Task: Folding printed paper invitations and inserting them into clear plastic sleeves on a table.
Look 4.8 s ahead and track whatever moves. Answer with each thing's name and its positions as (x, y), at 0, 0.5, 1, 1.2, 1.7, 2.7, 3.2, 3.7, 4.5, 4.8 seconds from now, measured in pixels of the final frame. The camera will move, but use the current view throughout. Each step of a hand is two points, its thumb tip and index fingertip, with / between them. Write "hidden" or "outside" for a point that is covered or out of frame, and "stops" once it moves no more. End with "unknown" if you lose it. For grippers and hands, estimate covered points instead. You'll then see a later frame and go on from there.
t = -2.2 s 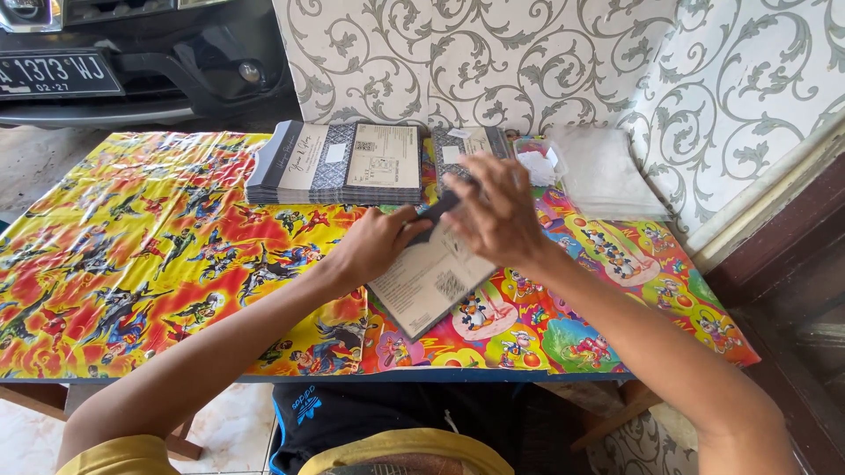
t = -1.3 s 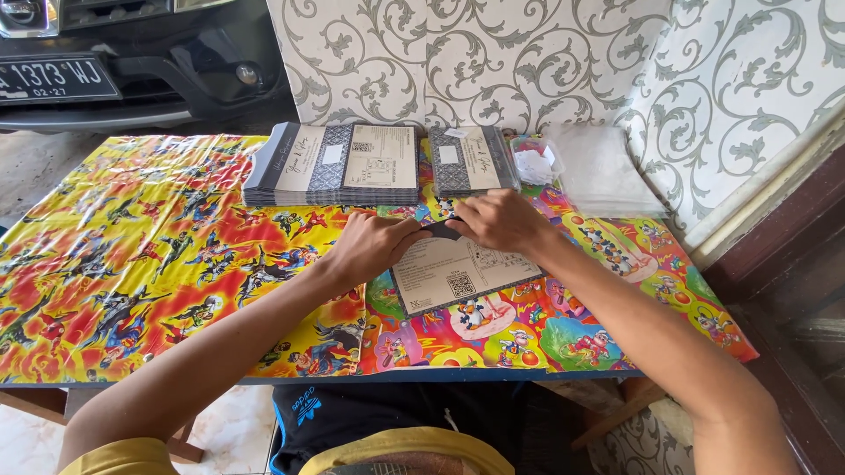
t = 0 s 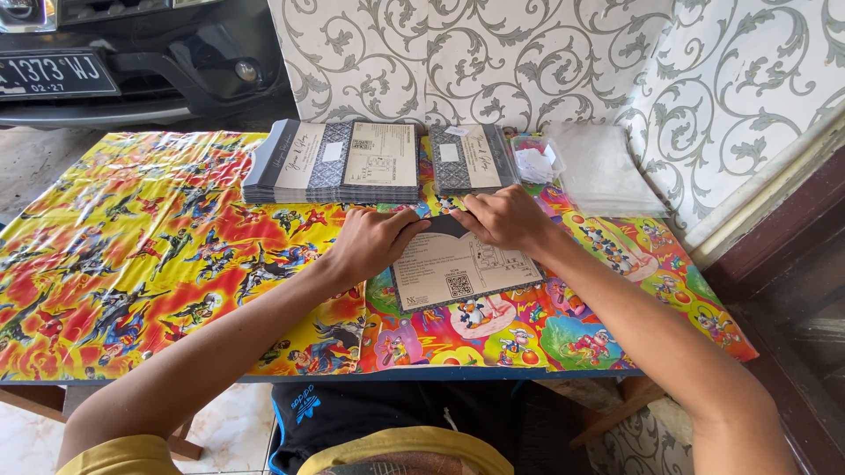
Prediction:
folded cream and navy invitation card: (463, 260) (462, 260) (458, 216) (458, 210) (452, 189) (444, 205) stops
left hand: (422, 223)/(414, 231) (423, 222)/(412, 230) (409, 202)/(411, 211) (417, 203)/(414, 211) (409, 194)/(409, 214) (416, 201)/(403, 231) stops
right hand: (454, 214)/(476, 215) (454, 214)/(477, 215) (472, 180)/(492, 195) (474, 176)/(492, 188) (494, 160)/(498, 186) (457, 189)/(487, 212) (462, 190)/(487, 214) stops

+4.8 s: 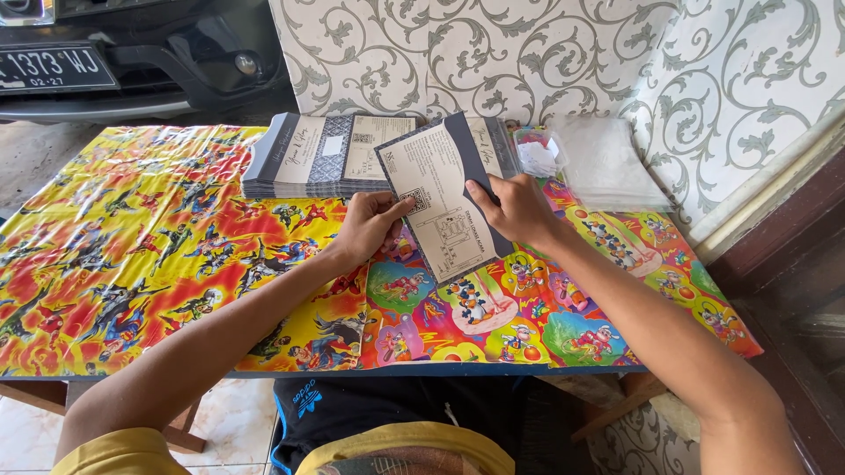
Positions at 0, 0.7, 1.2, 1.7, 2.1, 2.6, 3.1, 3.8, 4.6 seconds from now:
folded cream and navy invitation card: (445, 198) (443, 210) (442, 215) (446, 212) (445, 212) (446, 213) (446, 211) (444, 207) (445, 200)
left hand: (415, 197)/(400, 229) (387, 179)/(393, 215) (376, 176)/(384, 226) (378, 173)/(385, 215) (388, 176)/(386, 222) (393, 175)/(389, 227) (395, 177)/(390, 234) (417, 197)/(394, 248) (424, 206)/(409, 244)

